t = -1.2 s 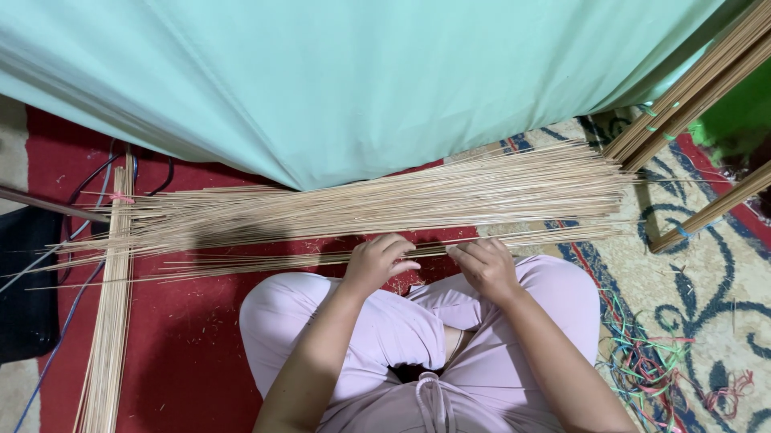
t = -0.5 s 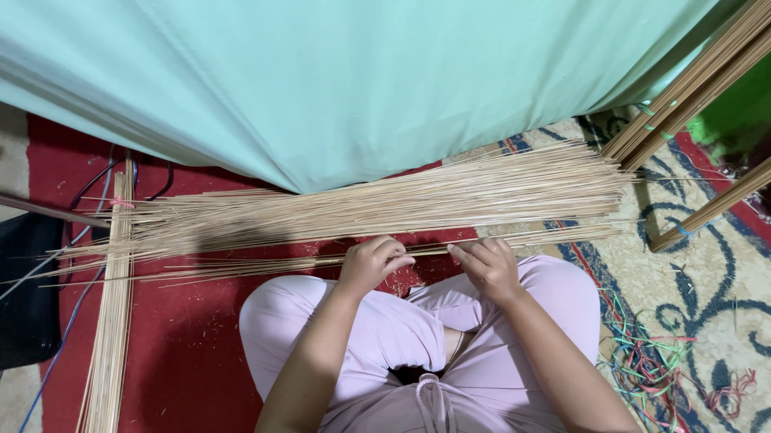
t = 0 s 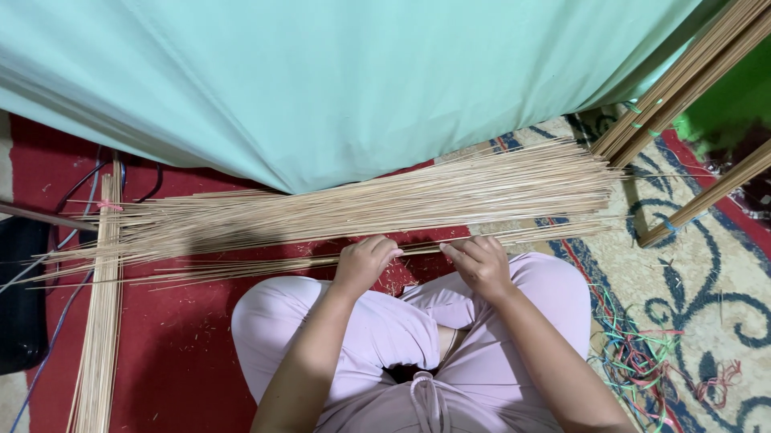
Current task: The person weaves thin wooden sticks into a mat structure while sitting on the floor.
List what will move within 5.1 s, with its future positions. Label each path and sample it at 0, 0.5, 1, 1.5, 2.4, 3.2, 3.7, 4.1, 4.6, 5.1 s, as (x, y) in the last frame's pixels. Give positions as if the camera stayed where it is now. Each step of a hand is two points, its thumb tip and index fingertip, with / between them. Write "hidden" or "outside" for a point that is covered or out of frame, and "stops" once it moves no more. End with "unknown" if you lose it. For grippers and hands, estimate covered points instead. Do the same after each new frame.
single thin wooden stick: (420, 245) (421, 246) (419, 246) (419, 246) (418, 234) (425, 245) (422, 249) (421, 247) (420, 252) (397, 233)
left hand: (400, 253)/(395, 249) (400, 255)/(398, 254) (397, 251)/(396, 247) (390, 251)/(383, 242) (376, 240)/(370, 241) (398, 247)/(390, 247) (412, 255)/(405, 255) (401, 250)/(388, 256) (403, 254)/(397, 255) (308, 235)/(304, 237)
right hand: (451, 254)/(446, 250) (451, 252)/(445, 249) (450, 252)/(445, 250) (457, 245)/(452, 243) (482, 233)/(483, 232) (459, 250)/(449, 243) (439, 257)/(437, 256) (447, 252)/(440, 250) (441, 259)/(431, 254) (492, 238)/(487, 235)

